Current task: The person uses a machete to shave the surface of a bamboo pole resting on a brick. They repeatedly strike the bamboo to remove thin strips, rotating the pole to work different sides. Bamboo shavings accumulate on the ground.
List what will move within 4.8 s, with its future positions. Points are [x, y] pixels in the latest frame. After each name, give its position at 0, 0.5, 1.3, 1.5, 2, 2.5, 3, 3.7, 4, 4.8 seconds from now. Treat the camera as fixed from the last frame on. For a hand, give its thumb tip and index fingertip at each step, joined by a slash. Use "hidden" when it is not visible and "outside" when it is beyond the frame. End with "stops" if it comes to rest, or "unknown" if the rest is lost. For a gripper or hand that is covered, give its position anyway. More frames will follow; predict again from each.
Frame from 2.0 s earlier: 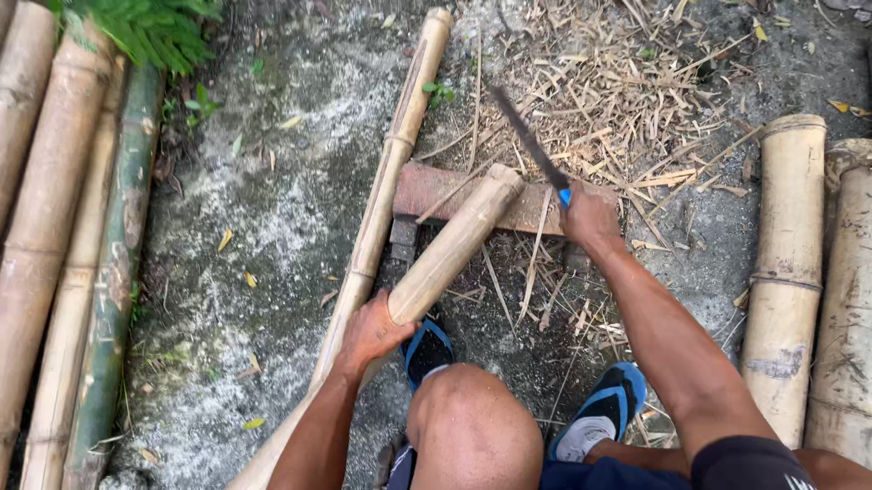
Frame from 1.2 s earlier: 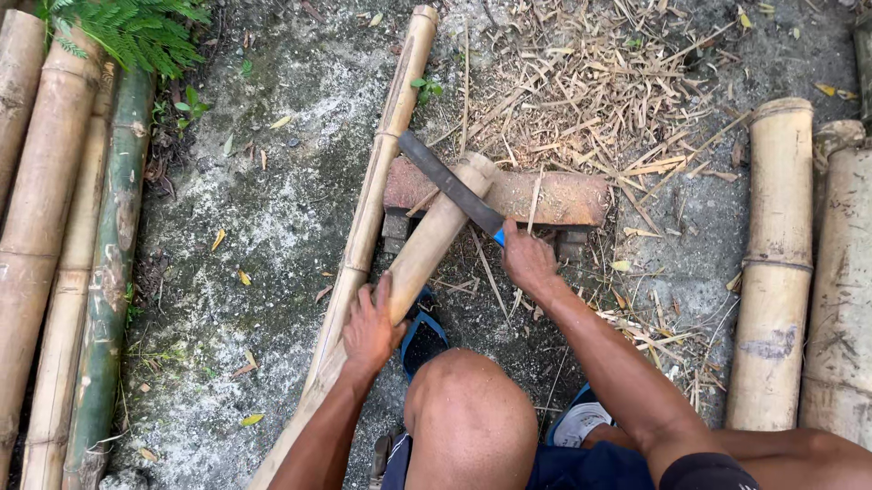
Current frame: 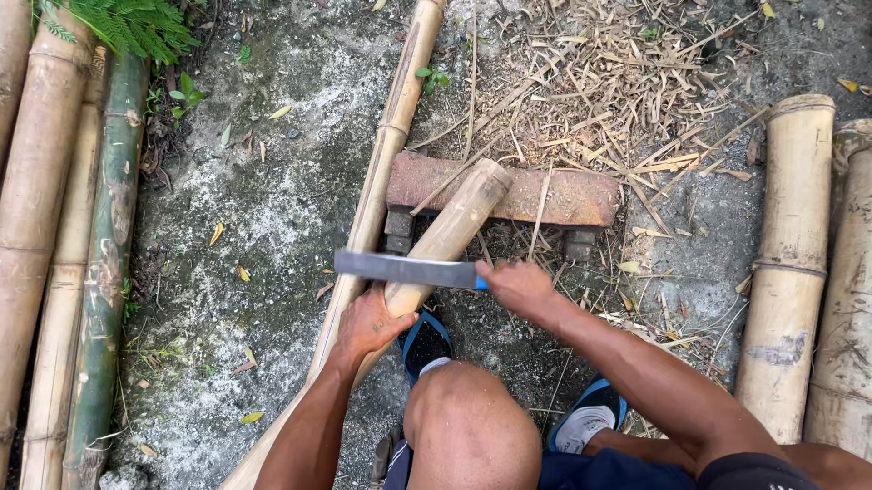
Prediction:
machete with blue handle: [433, 274] [428, 272] [530, 146] [491, 189] [463, 234] [547, 141] [500, 162] [424, 280] [533, 140] [515, 166]
right hand: [497, 271]/[492, 265] [495, 262]/[493, 259] [553, 199]/[557, 190] [536, 245]/[540, 229] [522, 253]/[515, 240] [572, 191]/[575, 183] [535, 203]/[535, 201] [490, 270]/[489, 264] [561, 188]/[562, 184] [554, 197]/[562, 206]

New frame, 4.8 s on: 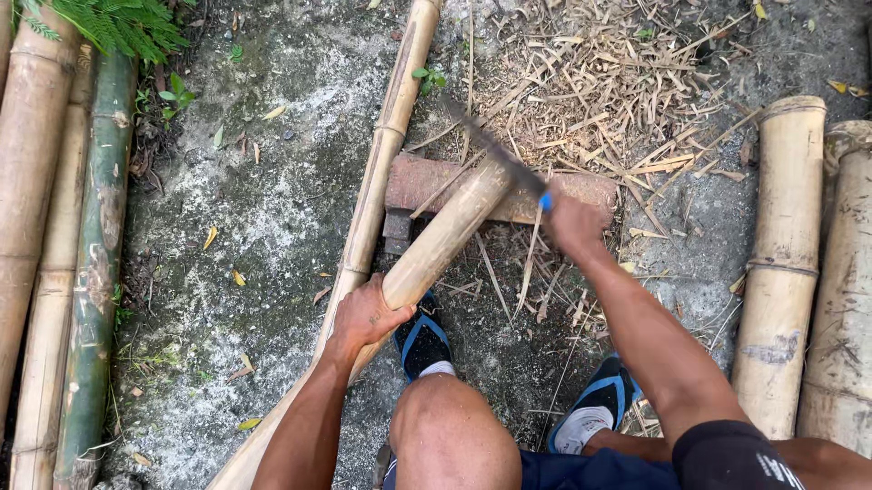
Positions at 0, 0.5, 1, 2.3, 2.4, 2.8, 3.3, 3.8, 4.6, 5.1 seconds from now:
machete with blue handle: [512, 167] [506, 161] [490, 194] [528, 163] [463, 213] [587, 127] [598, 124] [465, 207] [483, 185] [464, 211]
left hand: [412, 313]/[384, 289] [403, 310]/[381, 282] [413, 327]/[381, 277] [415, 317]/[381, 279] [412, 315]/[383, 284] [411, 311]/[381, 283] [405, 314]/[385, 282] [405, 322]/[367, 278] stops
right hand: [552, 198]/[559, 207] [543, 206]/[541, 200] [532, 244]/[533, 237] [554, 213]/[564, 196] [515, 253]/[515, 244] [584, 182]/[598, 171] [593, 175]/[607, 167] [514, 241]/[515, 234] [523, 214]/[533, 225] [517, 226]/[515, 228]

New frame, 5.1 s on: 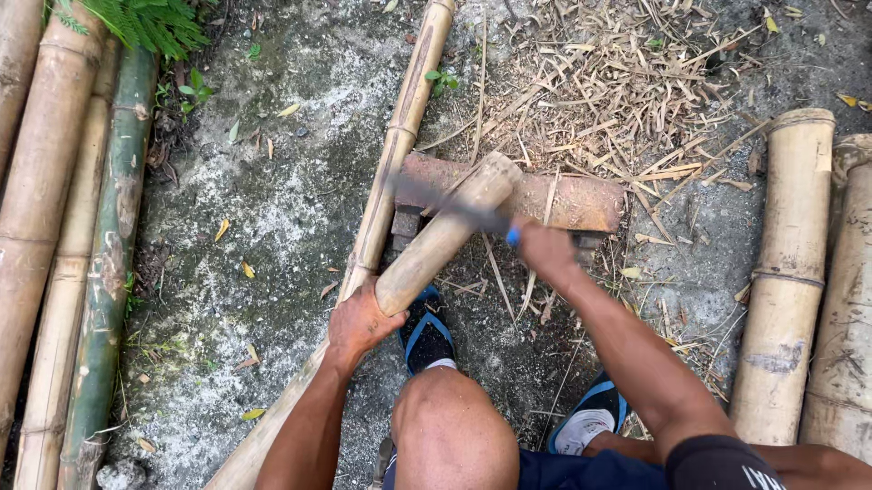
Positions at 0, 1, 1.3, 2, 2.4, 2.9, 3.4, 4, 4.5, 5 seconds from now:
machete with blue handle: [471, 215] [464, 230] [429, 238] [396, 229] [406, 239] [547, 225] [530, 226] [548, 217] [513, 232] [422, 265]
long tan bamboo pole: [391, 295] [307, 391] [291, 418] outside outside [421, 264] [409, 311] [412, 314] [398, 307] [398, 303]
left hand: [404, 316]/[377, 280] [360, 338]/[380, 337] [319, 351]/[342, 345] [100, 356]/[46, 369] [105, 327]/outside [432, 322]/[389, 261] [403, 362]/[363, 314] [400, 350]/[387, 306] [415, 328]/[390, 282] [417, 321]/[379, 281]
right hand: [524, 231]/[522, 233] [510, 264]/[515, 240] [466, 263]/[474, 238] [431, 270]/[451, 269] [439, 281]/[458, 267] [531, 256]/[538, 272] [521, 266]/[537, 267] [552, 272]/[573, 259] [534, 284]/[551, 267] [478, 272]/[486, 262]

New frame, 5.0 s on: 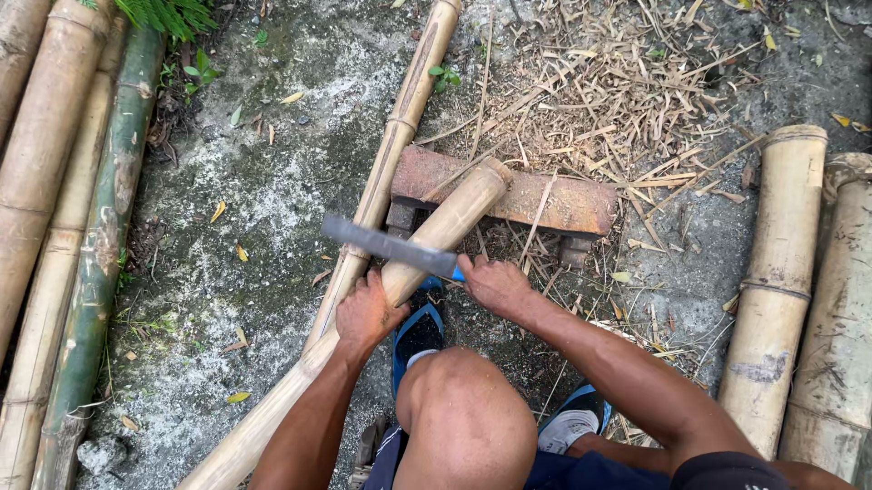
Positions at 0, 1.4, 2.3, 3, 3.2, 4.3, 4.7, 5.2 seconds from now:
machete with blue handle: [417, 256] [436, 243] [423, 255] [517, 139] [484, 188] [468, 213] [542, 161] [421, 264]
long tan bamboo pole: [390, 291] [393, 281] [394, 275] [400, 265] [396, 285] [399, 283] [399, 275] [389, 287]
left hand: [408, 310]/[373, 268] [406, 302]/[376, 265] [407, 291]/[381, 258] [410, 289]/[391, 248] [403, 305]/[387, 258] [412, 305]/[380, 261] [412, 303]/[383, 260] [401, 307]/[365, 269]
right hand: [472, 266]/[480, 257] [496, 242]/[497, 242] [496, 242]/[493, 238] [551, 189]/[552, 180] [527, 233]/[529, 223] [523, 239]/[517, 234] [564, 217]/[570, 207] [477, 260]/[483, 256]

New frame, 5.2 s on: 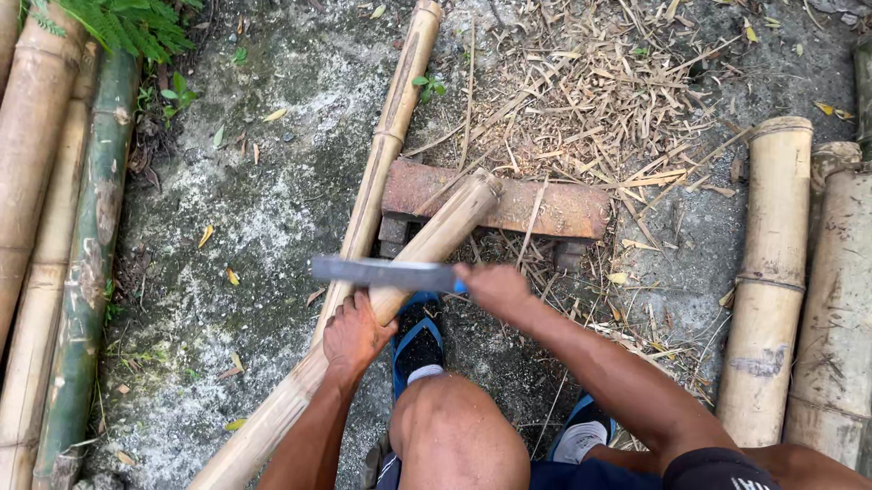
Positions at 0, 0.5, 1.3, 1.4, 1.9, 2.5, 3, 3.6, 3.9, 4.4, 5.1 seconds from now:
machete with blue handle: [413, 276] [496, 180] [421, 269] [476, 188] [444, 234] [542, 145] [475, 200] [429, 254] [529, 151] [460, 211] [431, 250]
left hand: [395, 322]/[356, 286] [401, 313]/[366, 277] [399, 310]/[365, 281] [400, 311]/[366, 281] [401, 311]/[370, 279] [400, 308]/[373, 264] [401, 327]/[367, 280] stops
right hand: [469, 269]/[475, 265] [541, 219]/[539, 215] [485, 261]/[482, 259] [521, 216]/[525, 216] [496, 242]/[496, 236] [563, 200]/[566, 193] [502, 249]/[510, 236] [489, 256]/[489, 247] [556, 199]/[560, 192] [515, 241]/[510, 236] [485, 250]/[484, 248]

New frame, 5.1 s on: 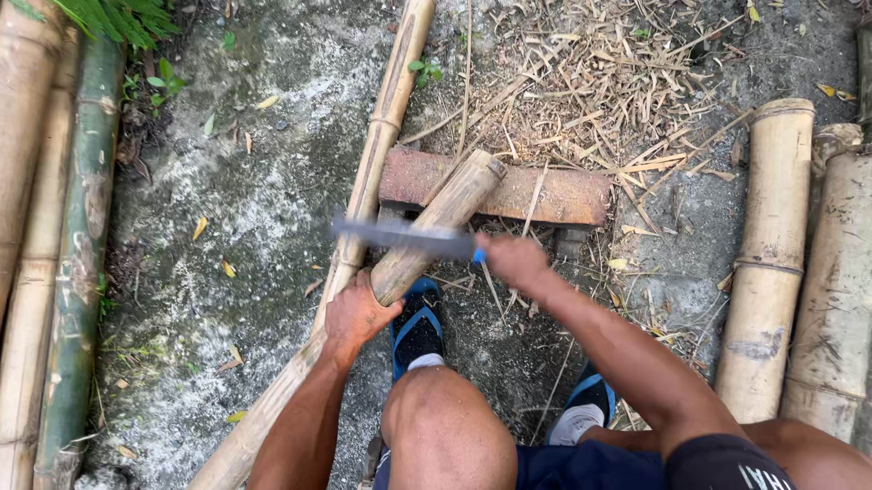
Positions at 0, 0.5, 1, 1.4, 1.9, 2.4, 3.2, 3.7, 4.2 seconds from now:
machete with blue handle: [433, 241] [508, 148] [478, 173] [483, 168] [487, 187] [524, 138] [451, 216] [426, 251] [408, 266]
right hand: [488, 240]/[487, 238] [540, 192]/[544, 194] [511, 213]/[512, 203] [527, 202]/[535, 201] [518, 233]/[527, 222] [543, 187]/[551, 181] [499, 260]/[499, 243] [490, 246]/[485, 240] [474, 266]/[468, 264]

